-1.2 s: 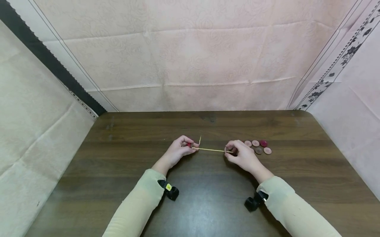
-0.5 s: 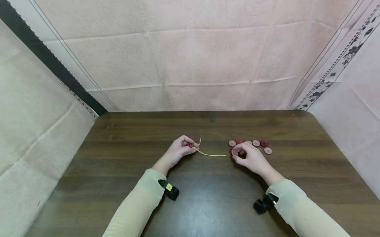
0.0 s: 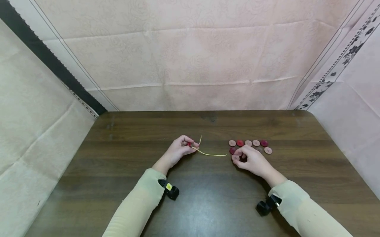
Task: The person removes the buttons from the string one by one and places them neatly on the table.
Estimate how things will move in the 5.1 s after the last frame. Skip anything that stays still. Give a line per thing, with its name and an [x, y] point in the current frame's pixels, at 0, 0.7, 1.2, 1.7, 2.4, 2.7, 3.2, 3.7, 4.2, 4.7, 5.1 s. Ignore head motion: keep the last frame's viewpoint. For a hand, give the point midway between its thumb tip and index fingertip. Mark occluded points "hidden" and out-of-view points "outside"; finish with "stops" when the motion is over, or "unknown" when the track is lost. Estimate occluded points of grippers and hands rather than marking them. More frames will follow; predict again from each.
yellow string: [207, 155] [207, 154] [207, 155] [206, 155] [199, 150] [198, 149] [199, 149] [200, 146] [203, 147] [207, 147] [209, 147]
brown button: hidden hidden hidden hidden hidden hidden [197, 146] [202, 146] [210, 147] [220, 147] [230, 147]
right hand: [234, 159] [233, 161] [231, 156] [213, 149] [197, 150] [194, 149] [195, 148] [200, 148] [207, 147] [217, 147] [228, 148]

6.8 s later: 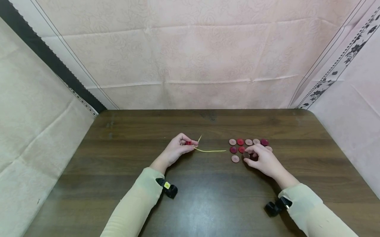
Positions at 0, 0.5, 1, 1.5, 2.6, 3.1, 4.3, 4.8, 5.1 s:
yellow string: [207, 151] [207, 151] [207, 152] [207, 151] [206, 152] [205, 152] [203, 151] [199, 145] [198, 144]
right hand: [243, 156] [243, 159] [243, 159] [243, 159] [209, 149] [194, 149] [193, 146] [197, 145] [197, 146]

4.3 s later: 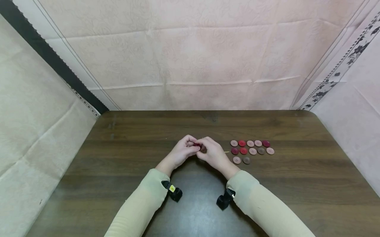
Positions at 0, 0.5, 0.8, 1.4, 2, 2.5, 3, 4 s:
yellow string: [204, 152] [201, 146] [200, 145] [199, 145] [200, 146] [204, 147] [207, 147] [214, 146]
red button: [198, 145] [202, 144] [202, 145] [201, 146] [203, 146] [210, 146] [217, 146] [233, 146]
right hand: [195, 147] [199, 146] [198, 147] [198, 148] [200, 148] [208, 147] [215, 147] [231, 147]

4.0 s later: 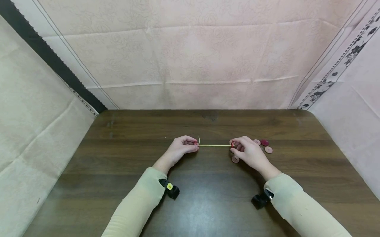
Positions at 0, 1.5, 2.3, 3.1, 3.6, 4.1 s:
red button: [232, 145] [247, 146] [253, 147] [257, 150] [255, 155] [255, 159]
right hand: [230, 146] [245, 147] [251, 148] [256, 151] [254, 157] [253, 160]

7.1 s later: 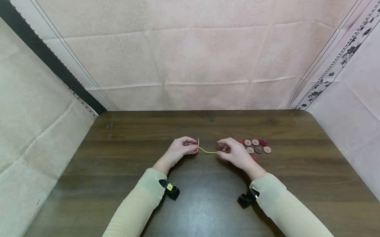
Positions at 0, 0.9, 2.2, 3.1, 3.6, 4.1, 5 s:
yellow string: [210, 153] [202, 149] [202, 147] [207, 147] [211, 147] [215, 146] [219, 148]
red button: [197, 145] [198, 146] [207, 145] [218, 146] [225, 146] [236, 146] [252, 147]
right hand: [216, 148] [196, 147] [205, 147] [215, 147] [223, 147] [235, 148] [250, 148]

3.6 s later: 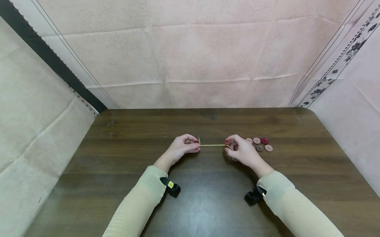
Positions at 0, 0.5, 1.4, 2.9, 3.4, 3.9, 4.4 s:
yellow string: [212, 145] [216, 145] [220, 147] [217, 152] stops
red button: [226, 144] [238, 144] [253, 145] [264, 154] [263, 156] [263, 156] hidden
right hand: [225, 145] [236, 146] [251, 146] [262, 155] [262, 157] [262, 155] [251, 147]

